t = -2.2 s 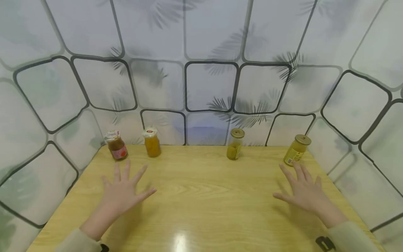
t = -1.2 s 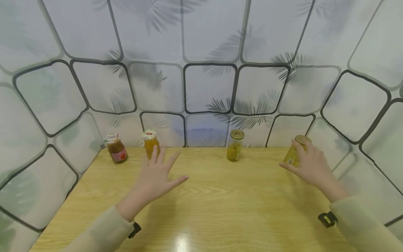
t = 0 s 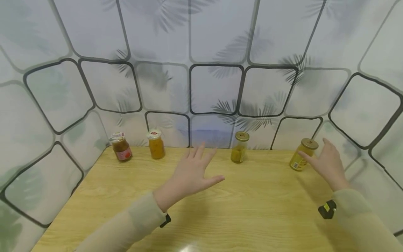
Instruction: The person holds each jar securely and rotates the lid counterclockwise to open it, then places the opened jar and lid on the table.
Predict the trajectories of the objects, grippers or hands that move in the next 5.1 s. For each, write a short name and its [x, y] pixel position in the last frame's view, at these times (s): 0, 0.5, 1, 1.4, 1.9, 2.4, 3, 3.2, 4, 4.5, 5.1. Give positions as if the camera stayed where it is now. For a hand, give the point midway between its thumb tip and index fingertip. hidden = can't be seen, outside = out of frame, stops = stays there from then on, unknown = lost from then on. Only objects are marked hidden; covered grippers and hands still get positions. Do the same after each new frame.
glass jar of yellow fruit: [302, 157] [302, 157] [302, 157] [302, 156] [302, 156] [302, 157] [291, 152] [283, 150] [257, 156] [236, 164] [219, 176]
gold metal jar lid: [310, 143] [310, 143] [310, 143] [309, 144] [309, 144] [308, 144] [298, 138] [291, 136] [261, 140] [240, 147] [219, 158]
left hand: [220, 161] [227, 170] [230, 175] [234, 176] [237, 177] [240, 172] [241, 166] [240, 164] [227, 167] [212, 168] [205, 162]

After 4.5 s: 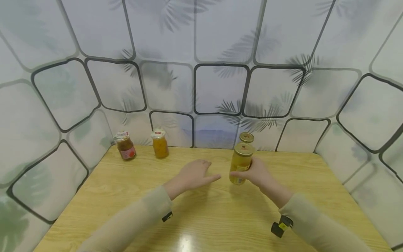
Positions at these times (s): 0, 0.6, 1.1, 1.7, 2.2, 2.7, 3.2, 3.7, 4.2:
glass jar of yellow fruit: [240, 166] [222, 177] [214, 182] [206, 181] [202, 180] [199, 179] [194, 174] stops
gold metal jar lid: [244, 149] [222, 160] [214, 165] [208, 161] [202, 161] [201, 159] [195, 152] [198, 153] [197, 155]
left hand: [215, 169] [209, 163] [208, 158] [218, 159] [217, 163] [215, 162] [208, 154] [205, 149] [200, 155]
right hand: [234, 168] [215, 178] [207, 184] [199, 183] [195, 182] [193, 179] [188, 172] stops

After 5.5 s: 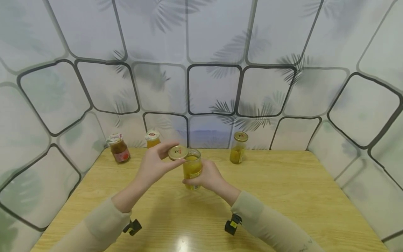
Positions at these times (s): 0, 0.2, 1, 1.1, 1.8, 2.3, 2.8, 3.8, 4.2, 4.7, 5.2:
glass jar of yellow fruit: [193, 170] [193, 169] [188, 168] [187, 169] [181, 173] [178, 176] [174, 179] [162, 179] stops
gold metal jar lid: [178, 153] [171, 155] [156, 189] [155, 194] [158, 210] [158, 211] stops
left hand: [182, 151] [175, 153] [159, 187] [159, 192] [161, 210] stops
right hand: [185, 174] [186, 175] [181, 174] [181, 174] [174, 178] [172, 181] [168, 185] [157, 186] stops

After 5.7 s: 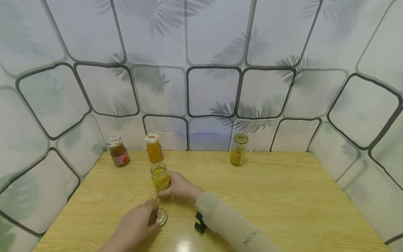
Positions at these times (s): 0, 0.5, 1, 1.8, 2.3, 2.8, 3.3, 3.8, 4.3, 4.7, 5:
left hand: [160, 213] [159, 208] [157, 201] [155, 187] [147, 167] [130, 141] [114, 132] [110, 140] [112, 154] stops

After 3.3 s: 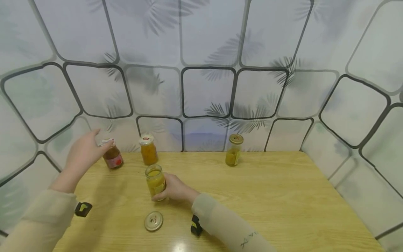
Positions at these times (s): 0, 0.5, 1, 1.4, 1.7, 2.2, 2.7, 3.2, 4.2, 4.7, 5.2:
jam jar with pink label: [113, 157] [113, 157] [113, 157] [113, 157] [113, 157] [113, 155] [113, 154] [113, 154] [110, 156] [112, 147] [129, 134]
white patterned jam jar lid: [108, 142] [108, 142] [108, 142] [108, 142] [108, 142] [107, 144] [107, 144] [107, 144] [104, 146] [105, 133] [120, 119]
left hand: [106, 134] [103, 143] [105, 156] [105, 156] [107, 155] [115, 156] [115, 153] [115, 154] [112, 156] [115, 145] [133, 133]

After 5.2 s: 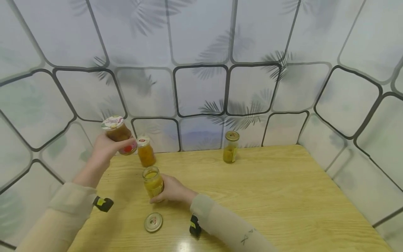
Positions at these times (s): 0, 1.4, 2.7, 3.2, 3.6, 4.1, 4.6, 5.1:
glass jar of yellow fruit: [154, 183] [153, 192] stops
jam jar with pink label: [122, 137] [164, 143] [179, 156] [184, 161] [185, 163] [186, 165] [188, 169] [189, 169]
white patterned jam jar lid: [113, 122] [159, 127] [177, 138] [182, 142] [183, 145] [184, 147] [186, 150] [187, 150]
left hand: [129, 135] [171, 144] [186, 151] [190, 159] [192, 163] [192, 164] [195, 168] [197, 168]
right hand: [150, 192] [175, 156] [183, 142] [179, 143] [177, 147] [178, 148] [179, 151] [181, 151]

